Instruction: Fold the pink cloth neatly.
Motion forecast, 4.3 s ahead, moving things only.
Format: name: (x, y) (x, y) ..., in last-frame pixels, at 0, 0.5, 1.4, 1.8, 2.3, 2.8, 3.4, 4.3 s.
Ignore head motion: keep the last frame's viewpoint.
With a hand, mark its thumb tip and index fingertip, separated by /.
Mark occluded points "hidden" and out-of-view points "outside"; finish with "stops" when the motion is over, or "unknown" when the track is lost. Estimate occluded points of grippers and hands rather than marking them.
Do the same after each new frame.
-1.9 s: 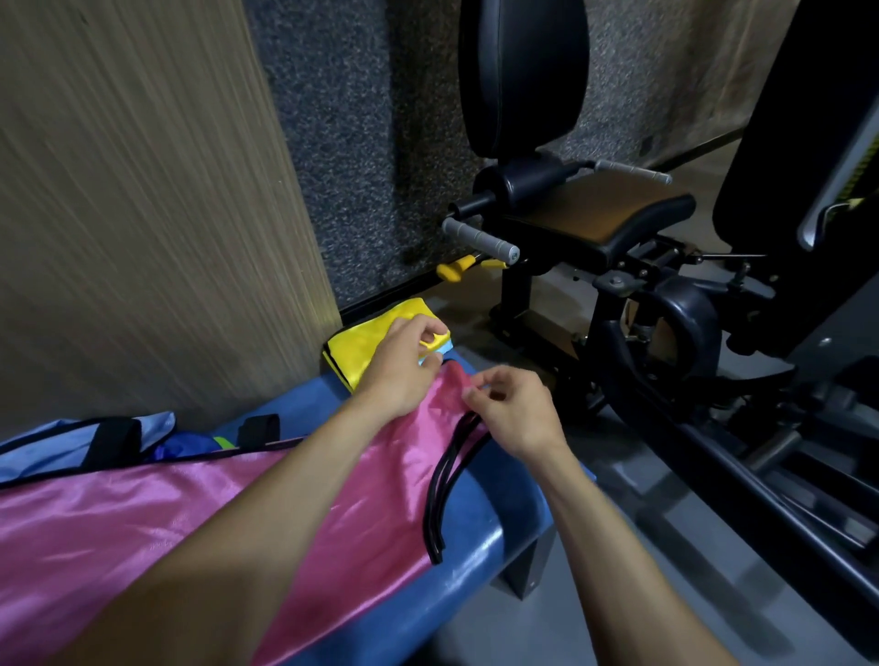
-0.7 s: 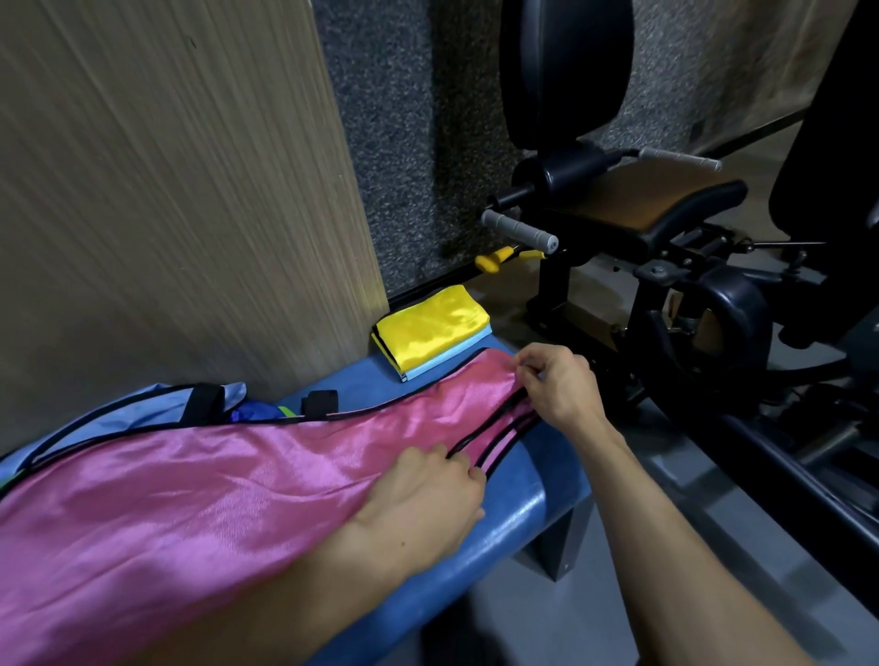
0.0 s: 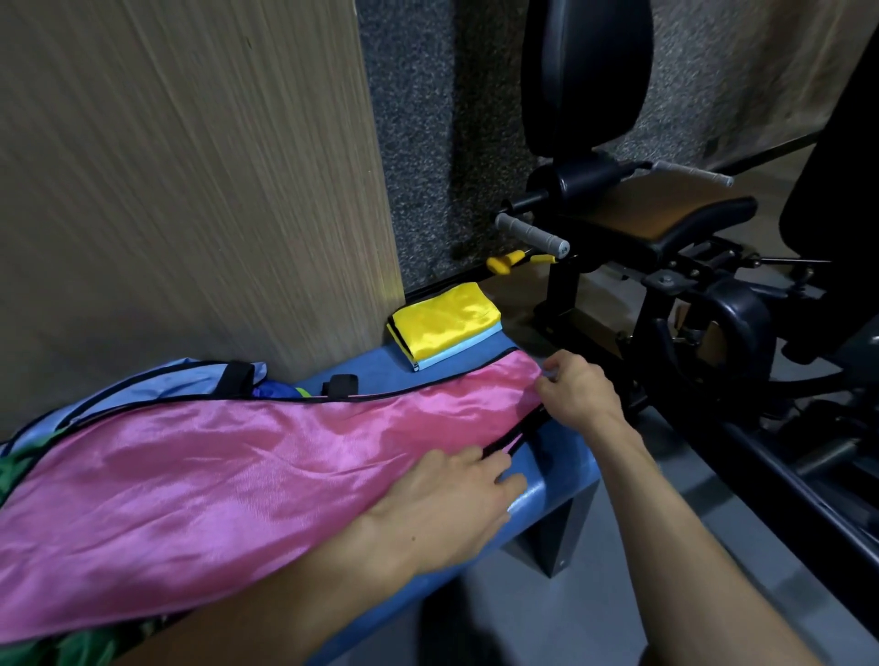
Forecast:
pink satin cloth with black trim: (268, 481) (264, 493) (301, 508) (296, 502) (252, 481) (263, 483) (257, 491) (310, 509)
left hand: (499, 531)/(502, 503) (468, 475)/(467, 449) (374, 387)/(363, 391) (386, 369)/(374, 401) (428, 410)/(440, 396) (519, 545)/(510, 499) (500, 534)/(492, 508) (309, 442)/(305, 408)
right hand: (537, 378)/(544, 371) (523, 373)/(536, 381) (519, 353)/(534, 381) (520, 359)/(533, 378) (519, 364)/(551, 372) (512, 380)/(552, 390) (524, 361)/(537, 385) (503, 342)/(518, 375)

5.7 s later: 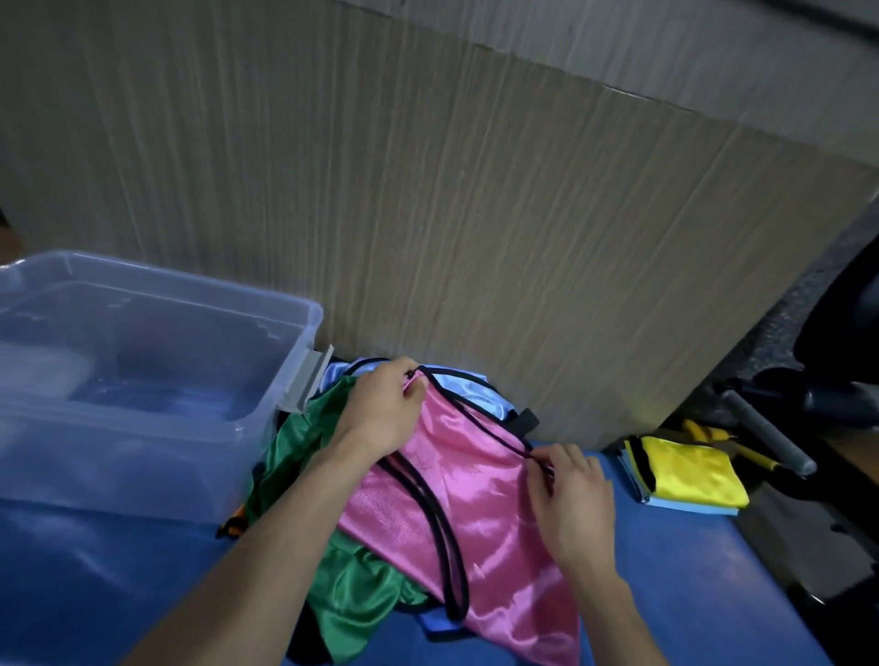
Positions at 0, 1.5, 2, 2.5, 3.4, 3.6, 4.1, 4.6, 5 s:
pink satin cloth with black trim: (474, 508) (473, 513) (472, 515) (470, 515) (469, 516) (469, 513) (470, 508) (469, 511) (508, 526)
left hand: (422, 372)/(422, 376) (462, 445)/(462, 405) (453, 440)/(457, 402) (455, 442)/(459, 403) (453, 442)/(457, 408) (459, 439)/(463, 405) (463, 461)/(468, 412) (468, 466)/(471, 413) (517, 496)/(509, 440)
right hand: (532, 467)/(531, 463) (553, 474)/(553, 508) (556, 487)/(562, 485) (556, 490)/(556, 481) (576, 453)/(567, 466) (575, 477)/(575, 516) (561, 478)/(555, 504) (550, 483)/(551, 493) (602, 503)/(603, 524)

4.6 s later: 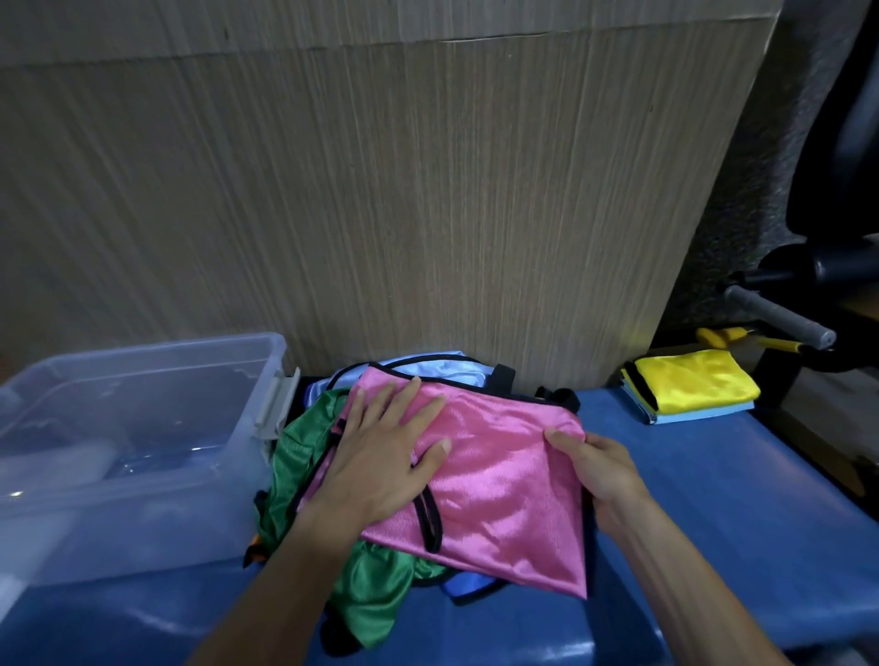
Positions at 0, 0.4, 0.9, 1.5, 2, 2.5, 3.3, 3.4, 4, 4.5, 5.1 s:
pink satin cloth with black trim: (467, 481) (509, 484) (694, 545) (713, 544) (627, 546) (601, 522) (613, 527) (612, 528) (613, 521) (627, 512) (637, 540)
left hand: (447, 439)/(444, 390) (500, 454)/(490, 404) (664, 535)/(642, 480) (718, 577)/(696, 490) (603, 439)/(615, 465) (572, 488)/(565, 472) (613, 638)/(619, 573) (597, 621)/(599, 574) (577, 611)/(587, 568) (563, 538)/(591, 518) (576, 455)/(587, 453)
right hand: (542, 433)/(547, 441) (598, 436)/(605, 456) (787, 491)/(789, 515) (798, 521)/(774, 504) (626, 469)/(619, 427) (651, 648)/(644, 576) (668, 650)/(648, 601) outside/(657, 603) (703, 615)/(676, 593) (702, 561)/(685, 559) (711, 503)/(665, 525)

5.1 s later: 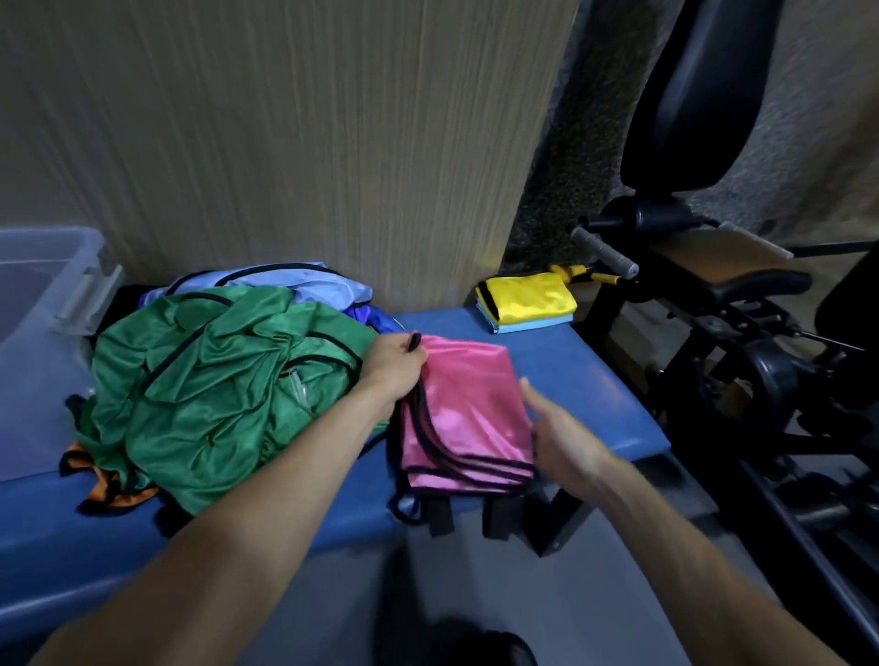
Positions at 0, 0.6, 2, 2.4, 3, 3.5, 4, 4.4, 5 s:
pink satin cloth with black trim: (464, 415) (460, 409) (461, 399) (464, 403) (456, 398) (459, 404) stops
left hand: (425, 354)/(433, 352) (408, 360)/(418, 350) (492, 460)/(514, 433) (483, 478)/(506, 438) (482, 492)/(484, 451) (436, 533)/(425, 455) (427, 509)/(412, 476) (430, 508)/(433, 497) (436, 519)/(435, 502)
right hand: (513, 373)/(485, 400) (511, 471)/(533, 456) (542, 502)/(517, 479) (544, 531)/(537, 522) (503, 437)/(506, 425) (500, 450)/(488, 438) (449, 489)/(467, 440) (448, 496)/(466, 446) (450, 507)/(446, 433)

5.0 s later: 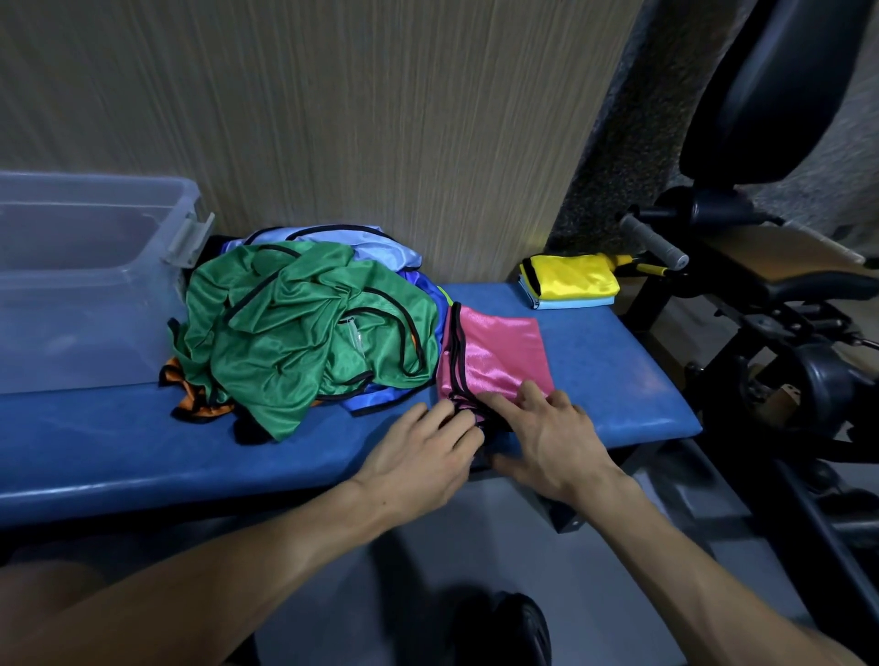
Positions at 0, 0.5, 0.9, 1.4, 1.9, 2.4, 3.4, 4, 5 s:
pink satin cloth with black trim: (494, 364) (494, 363) (488, 365) (490, 366) (490, 364) (491, 366) (504, 388) (503, 390) (487, 388)
left hand: (469, 460)/(469, 445) (471, 403)/(466, 396) (468, 399)/(467, 394) (465, 369)/(459, 378) (465, 378)/(461, 382) (457, 382)/(455, 372) (470, 411)/(454, 409) (467, 369)/(430, 389) (452, 337)/(450, 352)
right hand: (481, 452)/(483, 388) (491, 453)/(493, 397) (503, 442)/(483, 399) (523, 442)/(497, 397) (496, 445)/(473, 390) (523, 447)/(503, 390) (546, 403)/(537, 396) (539, 354)/(553, 384) (524, 351)/(523, 365)

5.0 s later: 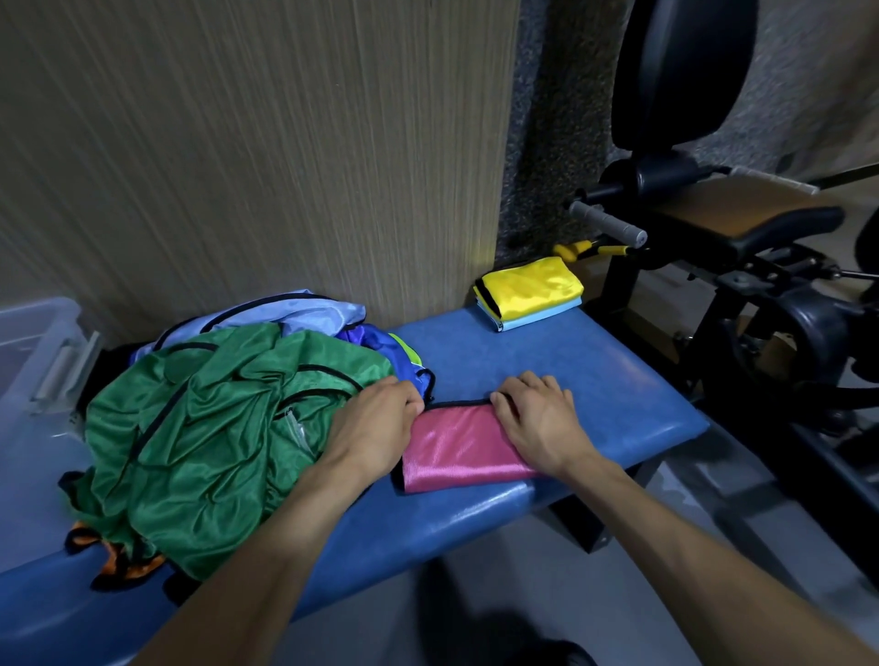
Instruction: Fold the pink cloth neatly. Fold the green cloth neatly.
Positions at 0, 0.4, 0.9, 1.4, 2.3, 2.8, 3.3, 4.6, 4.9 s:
pink satin cloth with black trim: (464, 445) (463, 441) (477, 443) (505, 433) (563, 341) (560, 328) (561, 328) (528, 346) (528, 346)
green satin cloth with black trim: (220, 439) (220, 439) (220, 439) (220, 439) (220, 439) (220, 439) (220, 439) (294, 432) (357, 435)
left hand: (411, 397)/(412, 415) (404, 385)/(410, 401) (468, 419)/(466, 392) (507, 460)/(496, 390) (567, 372)/(553, 334) (558, 352)/(555, 314) (537, 376)/(531, 332) (216, 407)/(245, 385) (254, 452)/(235, 414)
right hand: (495, 392)/(500, 404) (496, 392)/(501, 407) (495, 385)/(507, 406) (514, 376)/(523, 383) (571, 338)/(569, 313) (563, 330)/(568, 307) (544, 332)/(553, 304) (341, 379)/(329, 367) (450, 317)/(445, 336)

